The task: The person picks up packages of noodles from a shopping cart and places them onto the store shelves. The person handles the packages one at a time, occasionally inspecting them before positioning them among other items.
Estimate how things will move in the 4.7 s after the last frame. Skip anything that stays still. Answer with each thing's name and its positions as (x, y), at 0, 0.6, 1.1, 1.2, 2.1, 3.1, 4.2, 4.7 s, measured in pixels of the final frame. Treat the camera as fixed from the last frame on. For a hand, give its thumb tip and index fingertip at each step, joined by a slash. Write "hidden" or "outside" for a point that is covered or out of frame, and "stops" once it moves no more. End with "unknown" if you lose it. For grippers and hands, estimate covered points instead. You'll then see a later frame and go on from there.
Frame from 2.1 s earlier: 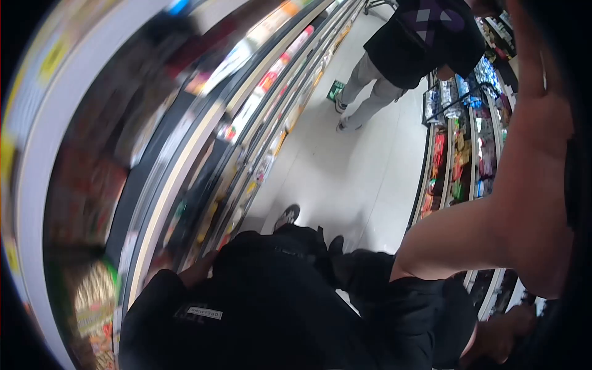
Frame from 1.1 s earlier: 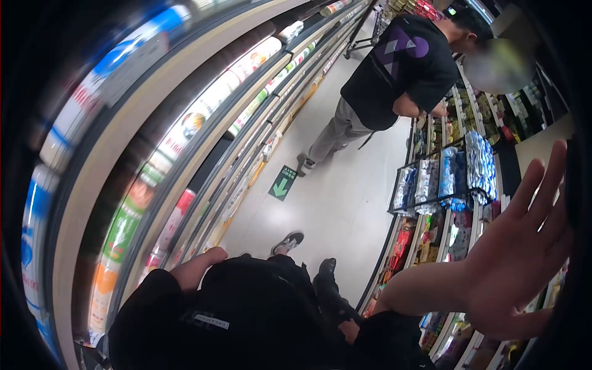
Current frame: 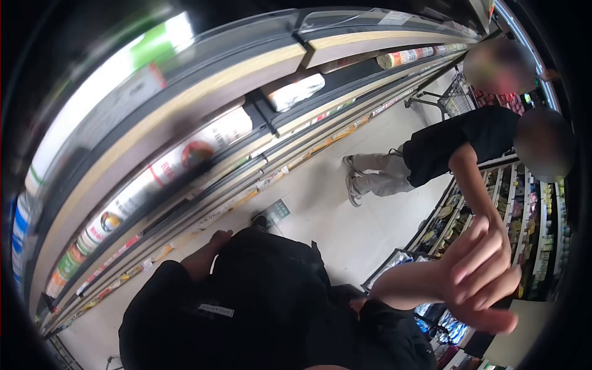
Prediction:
left hand: (230, 232)/(228, 237) (267, 203)/(267, 207) (326, 143)/(325, 153) (334, 136)/(332, 146) (385, 111)/(380, 112) (423, 85)/(422, 87) (438, 83)/(438, 84) (452, 77)/(451, 79)
right hand: (510, 320)/(488, 284) (468, 96)/(459, 89) (464, 70)/(459, 68) (465, 67)/(460, 66) (481, 77)/(479, 77) (472, 84)/(471, 85) (462, 83)/(463, 89) (468, 86)/(468, 88)

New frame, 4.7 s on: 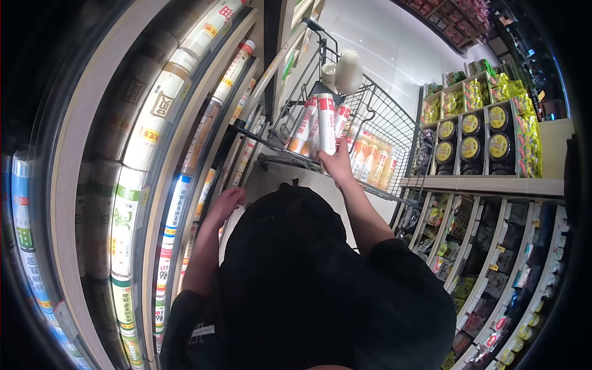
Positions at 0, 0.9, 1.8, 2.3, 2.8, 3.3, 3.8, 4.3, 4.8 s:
wire shopping cart: (350, 134) (351, 129) (342, 154) (336, 183) (329, 212) (321, 233) (329, 217) (350, 194) (361, 166)
thick white noodle roll with red band: (349, 71) (349, 71) (349, 71) (349, 71) (349, 71) (349, 71) (349, 71) (349, 71) (367, 106)
red and white egg noodle roll: (327, 125) (322, 127) (321, 173) stops
left hand: (242, 191)/(245, 193) (253, 113)/(243, 107) (237, 147)/(231, 145) (226, 189)/(219, 185) (219, 231)/(210, 228) (215, 253)/(205, 242) (230, 230)/(220, 225) (259, 194)/(247, 189) (275, 165)/(265, 155)
right hand: (318, 151)/(330, 142) (327, 149)/(333, 146) (341, 212)/(343, 205) (330, 244)/(332, 238) (320, 274)/(324, 265) (318, 290)/(320, 285) (333, 269)/(334, 268) (397, 184)/(400, 181) (361, 108)/(375, 95)

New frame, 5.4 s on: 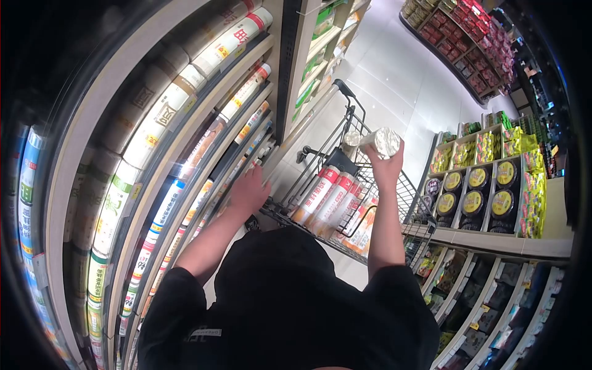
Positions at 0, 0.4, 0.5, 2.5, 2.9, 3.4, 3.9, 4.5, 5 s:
wire shopping cart: (350, 194) (336, 187) (336, 187) (336, 187) (336, 187) (341, 192) (343, 183) (345, 188) (301, 210)
thick white noodle roll with red band: (379, 143) (286, 135) (274, 129) hidden hidden hidden hidden hidden hidden
thick white noodle roll with brown band: (351, 143) (351, 143) (351, 143) (351, 143) (351, 143) (351, 143) (354, 140) (372, 137) (294, 126)
left hand: (268, 184)/(261, 164) (277, 170)/(258, 127) (265, 166)/(240, 123) (188, 30)/(171, 21) (265, 155)/(267, 135) (265, 183)/(261, 165) (263, 181)/(260, 167) (267, 181)/(263, 160) (284, 167)/(272, 122)
right hand: (369, 145)/(385, 135) (280, 164)/(258, 128) (265, 159)/(241, 117) (270, 25)/(266, 27) (369, 112)/(364, 114) (347, 158)/(352, 157) (342, 147)/(359, 132) (371, 134)/(390, 123) (273, 109)/(296, 78)

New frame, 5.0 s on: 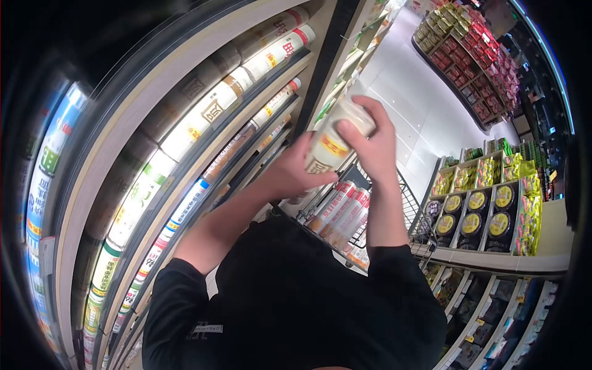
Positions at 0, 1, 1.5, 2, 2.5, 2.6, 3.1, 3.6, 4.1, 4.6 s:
thick white noodle roll with brown band: (335, 141) (276, 148) (197, 116) (182, 81) (183, 91) (184, 91) (180, 85) stops
left hand: (334, 176)/(322, 135) (252, 155)/(254, 130) (177, 149)/(155, 147) (160, 113)/(130, 125) (153, 99)/(126, 94) (152, 96)/(126, 94) (166, 140)/(149, 130) unknown
right hand: (339, 124)/(353, 99) (329, 174)/(322, 145) (253, 72)/(245, 64) (207, 38)/(209, 34) (203, 47)/(202, 33) (202, 53)/(202, 35) (221, 61)/(226, 47) (361, 173)/(365, 175) (352, 196)/(367, 192) (349, 199)/(368, 192)

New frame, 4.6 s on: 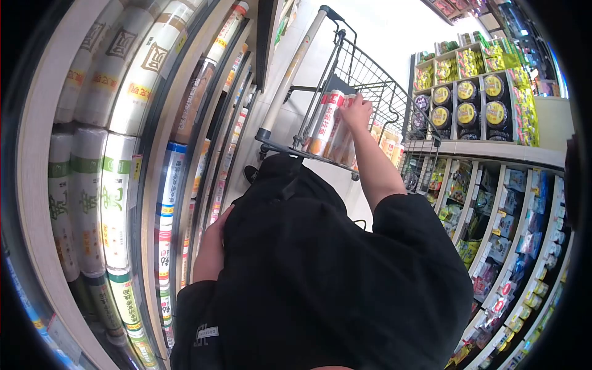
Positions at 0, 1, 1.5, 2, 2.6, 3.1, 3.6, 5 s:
wire shopping cart: (356, 125) (356, 125) (356, 125) (356, 125) (356, 125) (356, 125) (356, 125) (347, 158)
red and white egg noodle roll: (339, 129) (360, 138) (394, 179) (262, 233) hidden (263, 343) (354, 147) (282, 165)
right hand: (342, 107)/(360, 94) (342, 106)/(353, 94) (347, 124)/(368, 83) (280, 207)/(259, 147) (351, 49)/(326, 28) (339, 16)/(321, 2) (332, 134)/(350, 115) (356, 198)/(356, 200)

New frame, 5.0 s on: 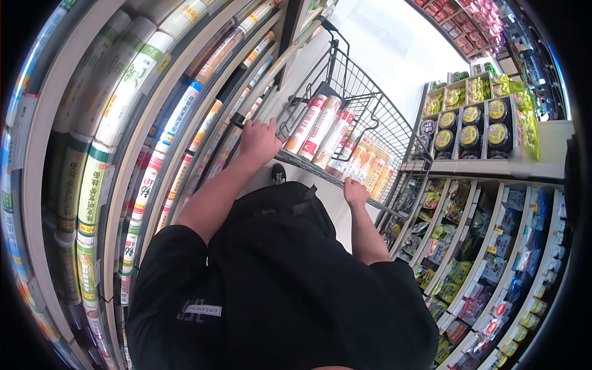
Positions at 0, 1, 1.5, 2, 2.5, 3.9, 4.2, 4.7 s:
wire shopping cart: (344, 134) (289, 204) (269, 238) (247, 268) (230, 293) (203, 350) (203, 353) (175, 369)
red and white egg noodle roll: (320, 128) (320, 128) (320, 128) (320, 128) (320, 128) (200, 318) (193, 337) (144, 360)
left hand: (273, 138)/(271, 121) (211, 203)/(208, 185) (198, 232)/(194, 219) (184, 257)/(179, 245) (176, 285)/(171, 273) (168, 327)/(163, 321) (170, 330)/(162, 322) (143, 364)/(132, 355)
right hand: (348, 179)/(348, 184) (309, 239)/(314, 241) (294, 262)/(299, 262) (275, 284)/(280, 282) (261, 308)/(266, 305) (196, 313)/(213, 307) (194, 337)/(199, 327) (153, 365)/(147, 352)

